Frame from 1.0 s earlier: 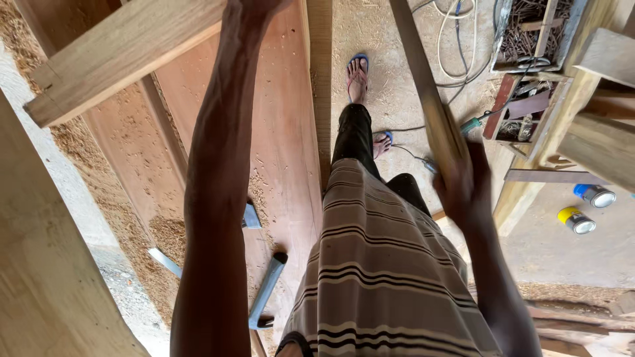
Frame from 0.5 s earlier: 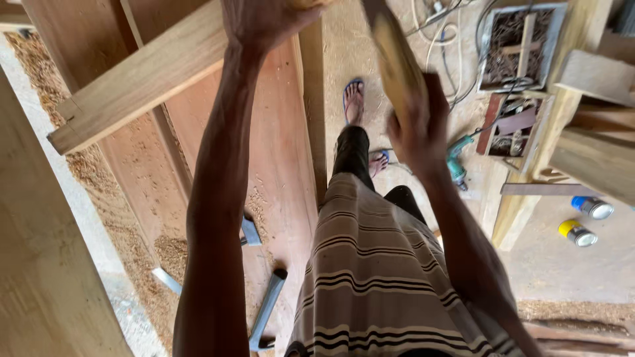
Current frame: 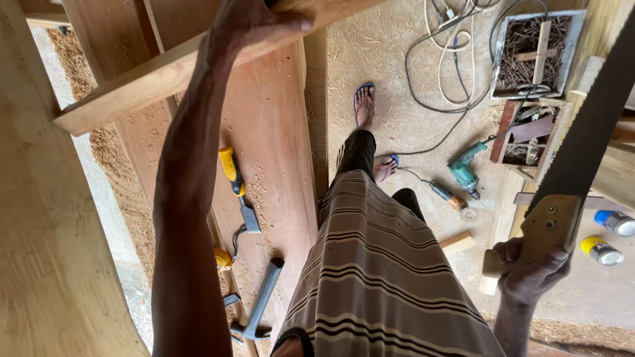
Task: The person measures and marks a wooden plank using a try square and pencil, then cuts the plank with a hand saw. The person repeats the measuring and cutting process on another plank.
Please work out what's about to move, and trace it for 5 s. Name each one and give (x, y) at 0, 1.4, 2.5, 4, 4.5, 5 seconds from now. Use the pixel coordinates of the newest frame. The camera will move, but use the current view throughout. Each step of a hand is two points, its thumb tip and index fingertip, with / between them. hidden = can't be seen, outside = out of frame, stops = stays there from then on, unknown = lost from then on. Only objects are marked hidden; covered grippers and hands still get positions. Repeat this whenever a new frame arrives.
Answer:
hand saw with wooden handle: (585, 134) (510, 126) (467, 99) (389, 55) (394, 75) (403, 87)
light wooden plank with notched end: (238, 48) (259, 83) (191, 84) hidden hidden hidden
left hand: (308, 37)/outside (314, 56)/(309, 49) (275, 62)/(260, 11) unknown
right hand: (571, 254)/(540, 236) (526, 227)/(494, 223) (470, 209)/(458, 197) (436, 138)/(420, 129) (437, 159)/(426, 150) (437, 184)/(443, 171)

